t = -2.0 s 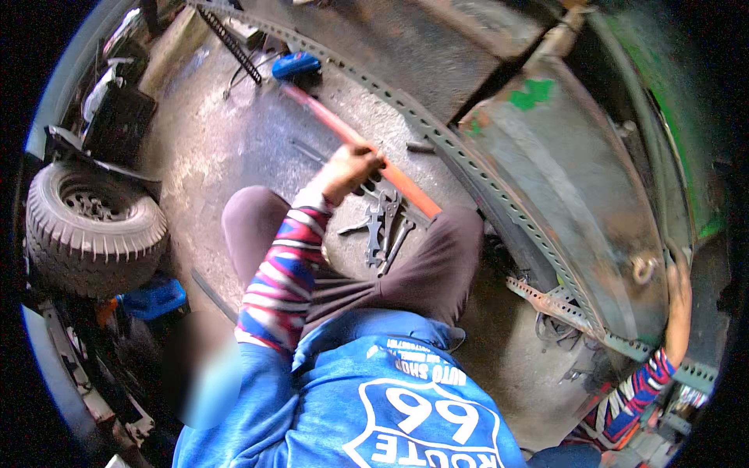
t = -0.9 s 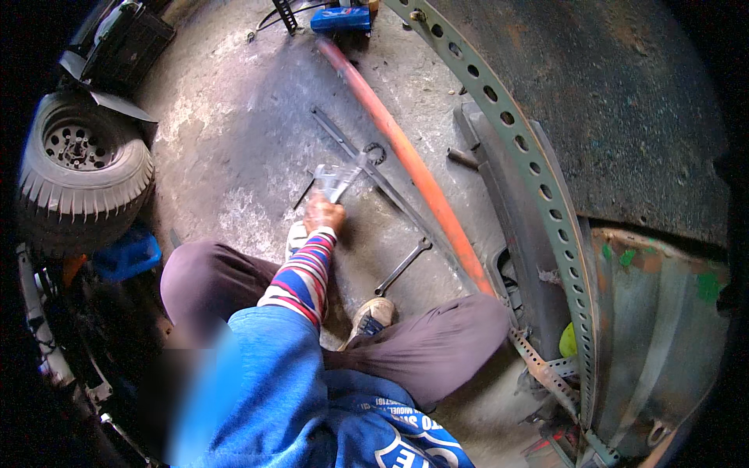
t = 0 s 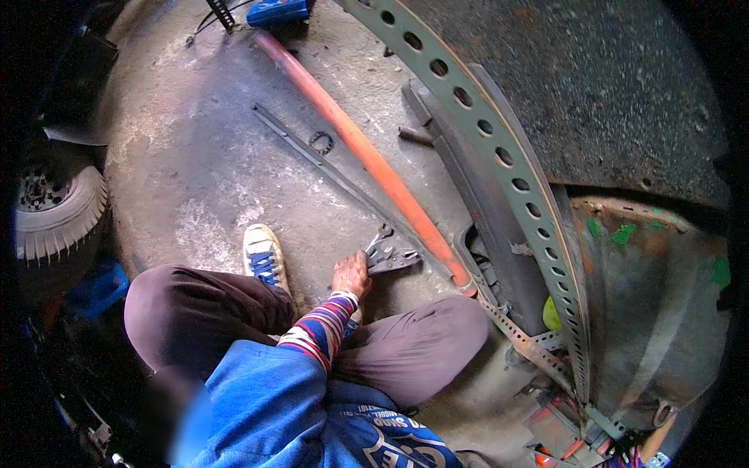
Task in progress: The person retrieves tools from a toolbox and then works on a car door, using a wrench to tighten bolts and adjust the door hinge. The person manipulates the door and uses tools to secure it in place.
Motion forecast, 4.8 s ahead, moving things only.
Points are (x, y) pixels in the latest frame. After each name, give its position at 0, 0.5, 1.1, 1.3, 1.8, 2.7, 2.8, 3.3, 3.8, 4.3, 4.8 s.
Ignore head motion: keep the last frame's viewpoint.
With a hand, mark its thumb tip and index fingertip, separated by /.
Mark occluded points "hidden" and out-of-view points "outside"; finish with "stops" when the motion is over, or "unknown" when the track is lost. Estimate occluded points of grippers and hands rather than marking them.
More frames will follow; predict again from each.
locking pliers and flat spanner bunch: (386, 261) (387, 253) (385, 247) (358, 238) (196, 272) hidden hidden hidden (697, 371) (697, 366) (697, 341)
steel combination wrench: (373, 246) (375, 243) (371, 242) (351, 243) (238, 448) hidden hidden hidden hidden hidden hidden
L-shaped hex key: hidden hidden hidden hidden hidden (387, 245) (438, 240) (573, 356) (655, 305) (629, 307) (629, 260)
left hand: (367, 280)/(360, 258) (361, 266)/(358, 255) (360, 257)/(357, 247) (363, 254)/(353, 255) (278, 360)/(302, 315) outside/(403, 383) outside/(386, 441) (710, 326)/(714, 296) (691, 270)/(697, 241) (705, 191)/(714, 167) (706, 181)/(703, 169)
right hand: (674, 415)/(673, 405) (672, 408)/(674, 396) (671, 383)/(675, 365) (671, 371)/(674, 350) (672, 360)/(671, 331) (515, 426)/(487, 402) (602, 430)/(585, 412) outside/(644, 454) (682, 360)/(702, 337) (666, 359)/(671, 353) (665, 321)/(671, 305)

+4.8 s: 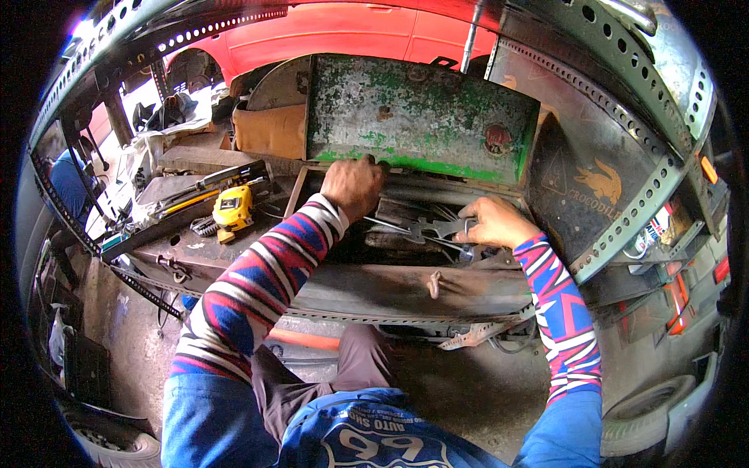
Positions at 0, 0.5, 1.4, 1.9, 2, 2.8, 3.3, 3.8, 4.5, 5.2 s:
locking pliers and flat spanner bunch: (442, 229) (465, 240) stops
L-shaped hex key: (467, 226) (490, 234) (491, 235) (306, 214) (280, 213) (264, 171) (253, 160) (416, 135) (508, 193) (511, 202)
yellow tape measure: (233, 207) (233, 207) (235, 199) (185, 211) (180, 237) (189, 248) stops
long metal tool tray with tools: (185, 208) (185, 208) (185, 208) (185, 208) (185, 208) (193, 208) (192, 200) (307, 154) (432, 192) (433, 199)
left hand: (371, 184)/(369, 180) (421, 211)/(417, 204) (256, 206)/(237, 179) (205, 221)/(194, 199) (203, 248)/(184, 218) (138, 251)/(136, 200) (123, 247)/(124, 220) (197, 199)/(207, 135) (336, 209)/(347, 166) (353, 213)/(361, 172)
right hand: (457, 239)/(465, 222) (479, 241)/(485, 226) (475, 242)/(479, 226) (289, 209)/(289, 195) (269, 205)/(270, 193) (272, 190)/(251, 152) (260, 185)/(257, 154) (425, 170)/(419, 132) (511, 217)/(509, 190) (515, 224)/(517, 198)

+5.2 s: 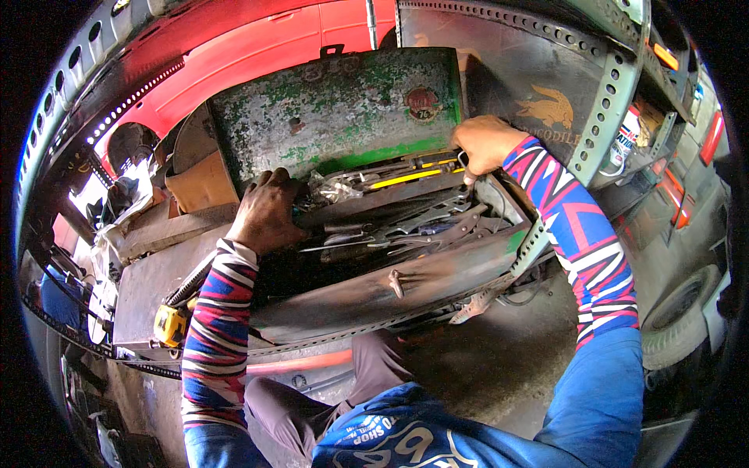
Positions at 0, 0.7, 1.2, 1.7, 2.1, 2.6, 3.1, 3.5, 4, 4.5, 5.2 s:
L-shaped hex key: (461, 159) (473, 156) hidden hidden hidden (425, 194) (442, 198) (313, 207) hidden hidden (463, 311)
yellow tape measure: (171, 325) (171, 325) (171, 325) (171, 325) (171, 325) (171, 325) (171, 325) (144, 305) (292, 254) (286, 257) hidden
long metal tool tray with tools: (377, 187) (356, 185) (294, 209) (294, 209) (294, 209) (294, 209) (294, 209) (294, 209) (294, 209) (294, 209) hidden
bunch of thin metal blades and bits: (191, 281) (191, 281) (191, 281) (208, 260) (183, 225) (362, 217) (357, 244) (354, 265) (354, 265) (354, 265) hidden
brass padlock: (195, 297) (195, 297) (195, 297) (195, 297) (195, 297) (195, 297) (195, 297) (195, 297) (195, 297) (199, 292) (166, 315)
green metal toolbox lid: (339, 115) (339, 115) (339, 115) (339, 115) (339, 115) (339, 115) (339, 115) (339, 115) (339, 115) (337, 106) (366, 207)
left hand: (303, 231)/(297, 188) (313, 205)/(303, 168) (176, 251)/(176, 244) (199, 276)/(194, 276) (185, 251)/(177, 244) (354, 252)/(347, 226) (240, 276)/(225, 257) (157, 301)/(144, 282) (298, 271)/(297, 240) (207, 294)/(199, 281) (137, 293)/(144, 285)
right hand: (473, 180)/(466, 152) (483, 179)/(465, 143) (453, 150)/(435, 116) (352, 213)/(317, 158) (319, 187)/(304, 153) (411, 202)/(412, 184) (426, 200)/(422, 188) (302, 224)/(294, 202) (346, 78)/(344, 77) (362, 64)/(360, 37) (440, 297)/(423, 257)

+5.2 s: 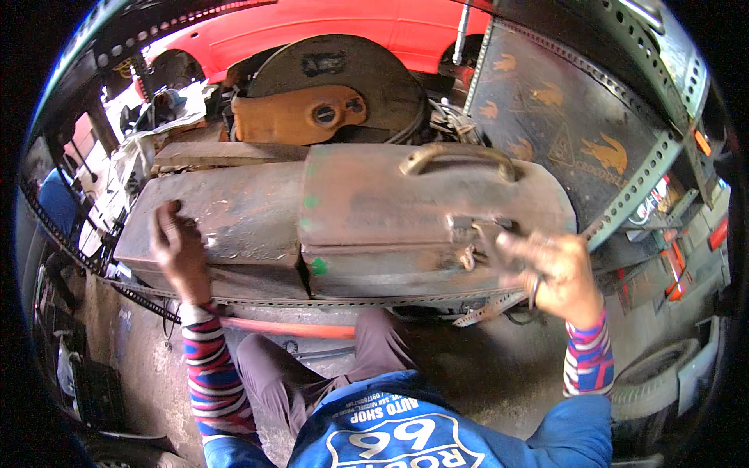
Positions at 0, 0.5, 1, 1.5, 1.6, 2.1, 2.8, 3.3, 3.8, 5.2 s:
L-shaped hex key: (535, 290) (477, 286) (493, 334) hidden hidden hidden (266, 446) outside hidden hidden
brass padlock: (197, 240) (327, 318) (451, 312) (457, 280) (452, 280) hidden hidden hidden hidden hidden
left hand: (170, 206)/(180, 200) (297, 247)/(319, 262) (458, 278)/(453, 282) (451, 285)/(446, 281) (447, 297)/(445, 286) (361, 348)/(356, 341) (238, 442)/(250, 437) outside unknown
right hand: (514, 277)/(514, 238) (460, 271)/(491, 216) (459, 308)/(460, 298) (480, 259)/(471, 264) (475, 269)/(468, 272) (376, 328)/(370, 335) (267, 442)/(277, 446) outside unknown

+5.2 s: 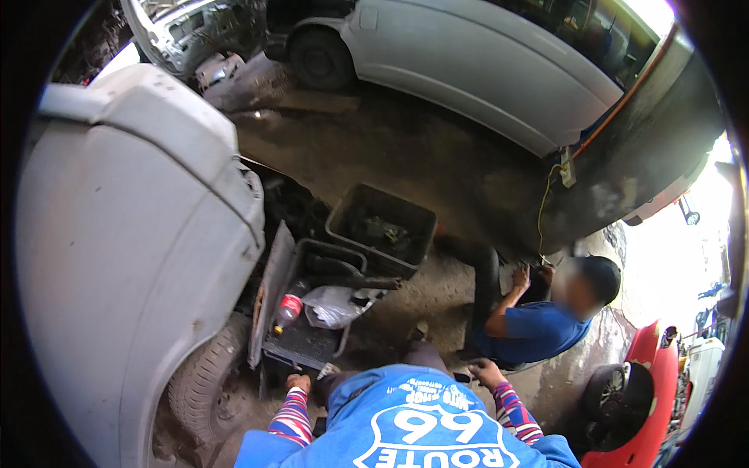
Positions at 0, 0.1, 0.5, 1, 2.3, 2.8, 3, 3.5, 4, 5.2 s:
L-shaped hex key: hidden hidden hidden hidden hidden (500, 3) (452, 21) (343, 84) hidden hidden
stripped silver van door: (199, 33) (199, 33) (199, 33) (199, 33) (199, 33) (199, 33) (199, 33) (199, 33) (199, 33) (195, 51)
left hand: (305, 377)/(304, 379) (331, 384)/(326, 384) (362, 344)/(358, 349) (392, 273)/(385, 281) (485, 45)/(479, 46) (492, 16)/(489, 13) (456, 14)/(453, 11) (345, 80)/(344, 87) (323, 140)/(325, 147) (244, 116)/(248, 117)
right hand: (468, 368)/(471, 364) (483, 351)/(484, 348) (484, 268)/(482, 267) (499, 178)/(496, 177) (509, 148)/(507, 147) (467, 109)/(460, 111) (453, 108)/(448, 111) (422, 97)/(422, 100) (276, 68)/(276, 72) (166, 57)/(169, 60)

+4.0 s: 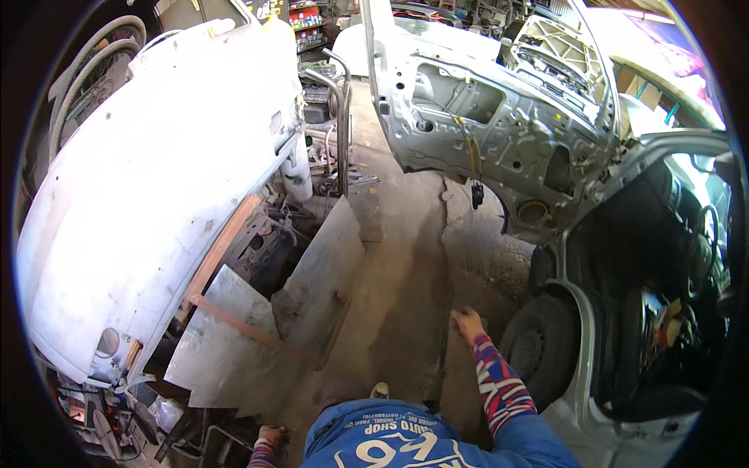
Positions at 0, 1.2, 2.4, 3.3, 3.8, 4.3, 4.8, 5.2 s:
L-shaped hex key: hidden hidden hidden (402, 279) (405, 281) (402, 263) hidden hidden
stripped silver van door: (491, 129) (470, 134) (443, 134) (440, 135) (454, 130) (451, 132) (399, 173) (399, 187)
left hand: (285, 430)/(281, 430) (321, 306)/(322, 312) (331, 328)/(334, 327) (400, 287)/(398, 281) (406, 284)/(407, 283) (411, 270)/(407, 268) (391, 268)/(385, 272) (391, 272)/(386, 278)
right hand: (454, 316)/(456, 314) (395, 87)/(405, 93) (448, 201)/(451, 191) (463, 220)/(444, 202) (468, 212)/(453, 201) (473, 204)/(455, 187) (436, 223)/(421, 210) (434, 229)/(415, 215)

